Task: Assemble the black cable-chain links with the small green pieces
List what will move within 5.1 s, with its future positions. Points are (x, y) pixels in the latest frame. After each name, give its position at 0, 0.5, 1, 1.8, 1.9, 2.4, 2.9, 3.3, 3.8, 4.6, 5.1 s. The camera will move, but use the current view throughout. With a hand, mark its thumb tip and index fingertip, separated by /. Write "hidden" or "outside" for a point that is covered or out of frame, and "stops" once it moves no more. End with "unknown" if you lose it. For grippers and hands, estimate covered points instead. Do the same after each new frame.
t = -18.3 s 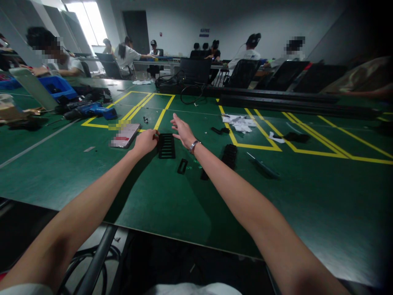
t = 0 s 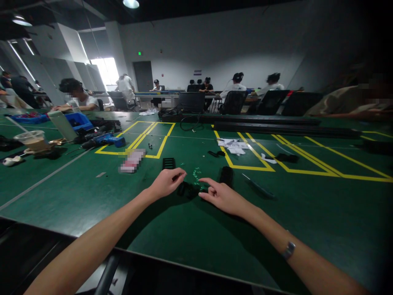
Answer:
black rectangular chain link: (181, 189) (181, 189) (181, 189) (181, 189) (181, 189) (181, 189) (184, 190) (187, 191) (190, 188) stops
left hand: (185, 176)/(187, 177) (184, 178)/(187, 176) (185, 179)/(187, 180) (186, 179)/(187, 180) (186, 179)/(187, 180) (186, 179)/(187, 181) (191, 184)/(192, 183) (194, 195)/(198, 189) (195, 193)/(193, 187) (195, 194)/(193, 190) (195, 195)/(192, 191)
right hand: (201, 194)/(198, 182) (201, 197)/(201, 188) (201, 198)/(202, 192) (202, 198)/(203, 191) (202, 198)/(202, 190) (201, 200)/(201, 192) (201, 200)/(197, 189) (200, 201)/(195, 179) (200, 197)/(195, 183) (200, 197)/(195, 189) (200, 198)/(195, 191)

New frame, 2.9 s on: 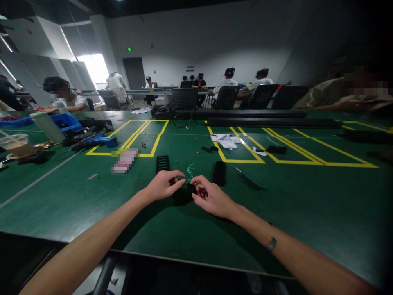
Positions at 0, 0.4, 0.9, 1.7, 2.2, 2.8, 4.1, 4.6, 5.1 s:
black rectangular chain link: (178, 188) (181, 188) (183, 186) (184, 186) (184, 186) (185, 188) (185, 186) (186, 184) (186, 188)
left hand: (185, 182)/(186, 180) (189, 192)/(193, 185) (189, 190)/(187, 184) (189, 191)/(188, 187) (189, 192)/(187, 188) (187, 193)/(183, 192) (187, 191)/(187, 188) (187, 188)/(188, 184) (188, 192)/(187, 190)
right hand: (195, 197)/(192, 186) (194, 198)/(189, 176) (195, 193)/(189, 180) (194, 193)/(189, 186) (194, 194)/(190, 188) (196, 194)/(192, 190) (194, 193)/(190, 187) (194, 191)/(190, 186) (193, 193)/(190, 190)

